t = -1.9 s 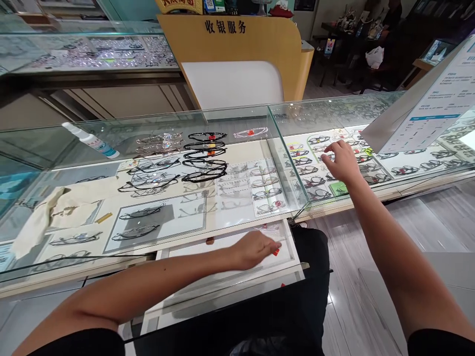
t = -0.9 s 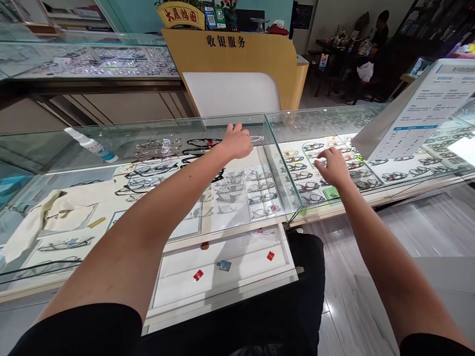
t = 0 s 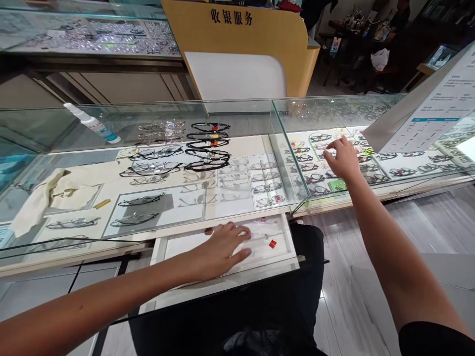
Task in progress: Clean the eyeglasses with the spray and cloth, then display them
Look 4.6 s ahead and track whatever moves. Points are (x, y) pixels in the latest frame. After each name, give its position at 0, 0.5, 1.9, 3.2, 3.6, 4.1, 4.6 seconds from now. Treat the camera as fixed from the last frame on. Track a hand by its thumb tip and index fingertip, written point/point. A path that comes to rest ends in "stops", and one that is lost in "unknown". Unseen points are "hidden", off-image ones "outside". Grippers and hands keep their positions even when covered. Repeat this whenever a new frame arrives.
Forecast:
clear eyeglasses with red tag: (252, 235) (255, 168) (263, 161) stops
black thick-framed eyeglasses: (206, 165) (206, 165) (206, 165) (206, 165) (206, 165) (206, 167) (191, 180)
black oval-framed eyeglasses: (208, 155) (208, 155) (208, 155) (208, 155) (208, 155) (201, 157) (184, 171)
left hand: (250, 248)/(254, 241) (258, 179)/(254, 168) (267, 168)/(264, 160) (269, 216)/(256, 228) (190, 228)/(175, 244) (139, 219)/(142, 225) (141, 220)/(146, 224)
right hand: (325, 151)/(325, 149) (322, 150)/(327, 141) (319, 151)/(325, 141) (321, 152)/(327, 143) (278, 145)/(279, 146) (209, 168)/(214, 165) (197, 180)/(204, 181)

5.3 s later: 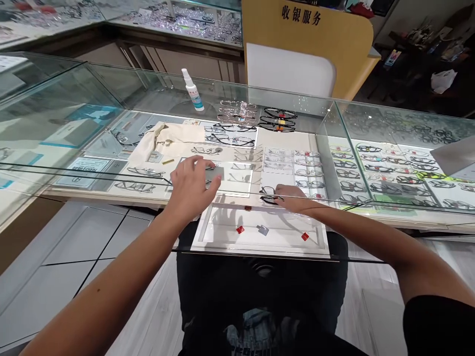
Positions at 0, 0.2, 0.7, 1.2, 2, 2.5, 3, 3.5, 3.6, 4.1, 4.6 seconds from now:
black thick-framed eyeglasses: (270, 199) (270, 194) (272, 195) (275, 198) (271, 195) (272, 184) stops
black oval-framed eyeglasses: (269, 192) (270, 187) (272, 187) (273, 183) stops
black eyeglasses with red tag: (277, 127) (277, 127) (277, 127) (277, 127) (277, 127) (269, 126) (273, 128) (269, 145) (261, 184) (259, 189) (249, 167)
black eyeglasses with yellow tag: (278, 121) (278, 121) (278, 121) (278, 121) (278, 121) (269, 119) (270, 121) (264, 139) (258, 178) (261, 185) (251, 162)
right hand: (275, 199)/(277, 203) (276, 196)/(277, 199) (276, 197)/(278, 198) (274, 188)/(276, 189) (265, 207)/(267, 207) (277, 123)/(278, 125) (276, 128)/(274, 131) (270, 144)/(272, 147) (270, 183)/(274, 185) (265, 196)/(265, 198) (255, 169)/(255, 169)

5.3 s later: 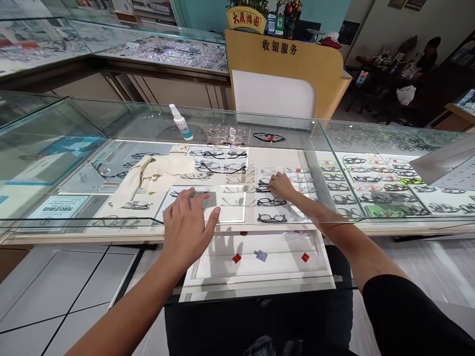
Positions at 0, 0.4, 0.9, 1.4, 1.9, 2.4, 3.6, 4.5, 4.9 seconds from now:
black slim eyeglasses with red tag: (269, 137) (269, 137) (269, 137) (269, 137) (269, 137) (269, 137) (264, 137) (251, 273) (267, 181)
right hand: (269, 188)/(269, 189) (269, 187)/(270, 188) (268, 185)/(270, 188) (270, 185)/(271, 187) (268, 183)/(271, 183) (274, 179)/(269, 175) (271, 144)/(267, 144) (270, 279)/(258, 268) (263, 192)/(264, 183)

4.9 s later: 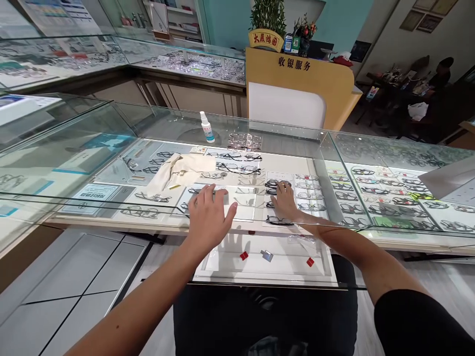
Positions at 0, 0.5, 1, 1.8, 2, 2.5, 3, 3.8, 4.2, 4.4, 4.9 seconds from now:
thin dark-rimmed eyeglasses: (239, 169) (239, 169) (239, 169) (239, 170) (237, 170) (235, 167) (223, 265) (233, 211) stops
thin dark-rimmed eyeglasses: (243, 158) (243, 158) (243, 158) (236, 160) (235, 160) (234, 162) (222, 256) (234, 203) stops
left hand: (233, 202)/(227, 194) (232, 203)/(228, 195) (232, 203)/(227, 195) (184, 180)/(172, 168) (177, 177)/(162, 167) stops
right hand: (272, 195)/(273, 186) (274, 180)/(275, 179) (259, 197)/(258, 198) (239, 170)/(245, 167) (240, 170)/(244, 168) (242, 169)/(244, 171) (243, 265)/(245, 259) (241, 211)/(241, 213) (238, 211)/(238, 211) stops

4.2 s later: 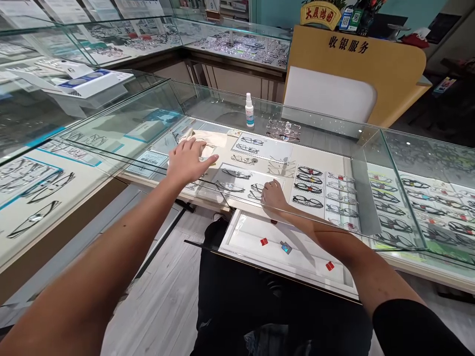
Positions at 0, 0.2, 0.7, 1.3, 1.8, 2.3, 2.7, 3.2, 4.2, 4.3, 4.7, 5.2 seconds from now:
pale pink wire-framed eyeglasses: (283, 136) (283, 136) (283, 136) (283, 136) (283, 136) (278, 133) (274, 132) (261, 203) (264, 164) stops
pale pink wire-framed eyeglasses: (284, 131) (284, 131) (284, 131) (284, 131) (284, 131) (279, 127) (275, 126) (263, 197) (266, 160) (265, 159) (265, 159) (269, 155)
right hand: (263, 197)/(263, 197) (263, 196)/(262, 198) (262, 196)/(265, 198) (263, 190)/(264, 190) (254, 238)/(271, 247) (282, 131)/(287, 136) (281, 135)/(282, 139) (274, 208)/(274, 214) (272, 165)/(272, 168) (272, 166)/(271, 169) (267, 163)/(270, 167) (270, 163)/(272, 161)

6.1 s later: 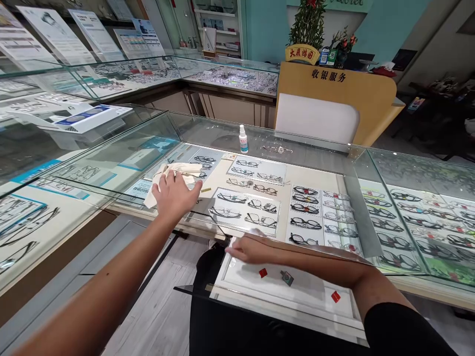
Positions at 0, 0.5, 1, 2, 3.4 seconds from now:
clear pink eyeglasses with white tag: (278, 149) (278, 149) (280, 147) (278, 238) (264, 168)
right hand: (229, 252)/(246, 253) (257, 200)/(287, 210) (275, 158)/(278, 158) (263, 262)/(266, 232) (259, 168)/(265, 169)

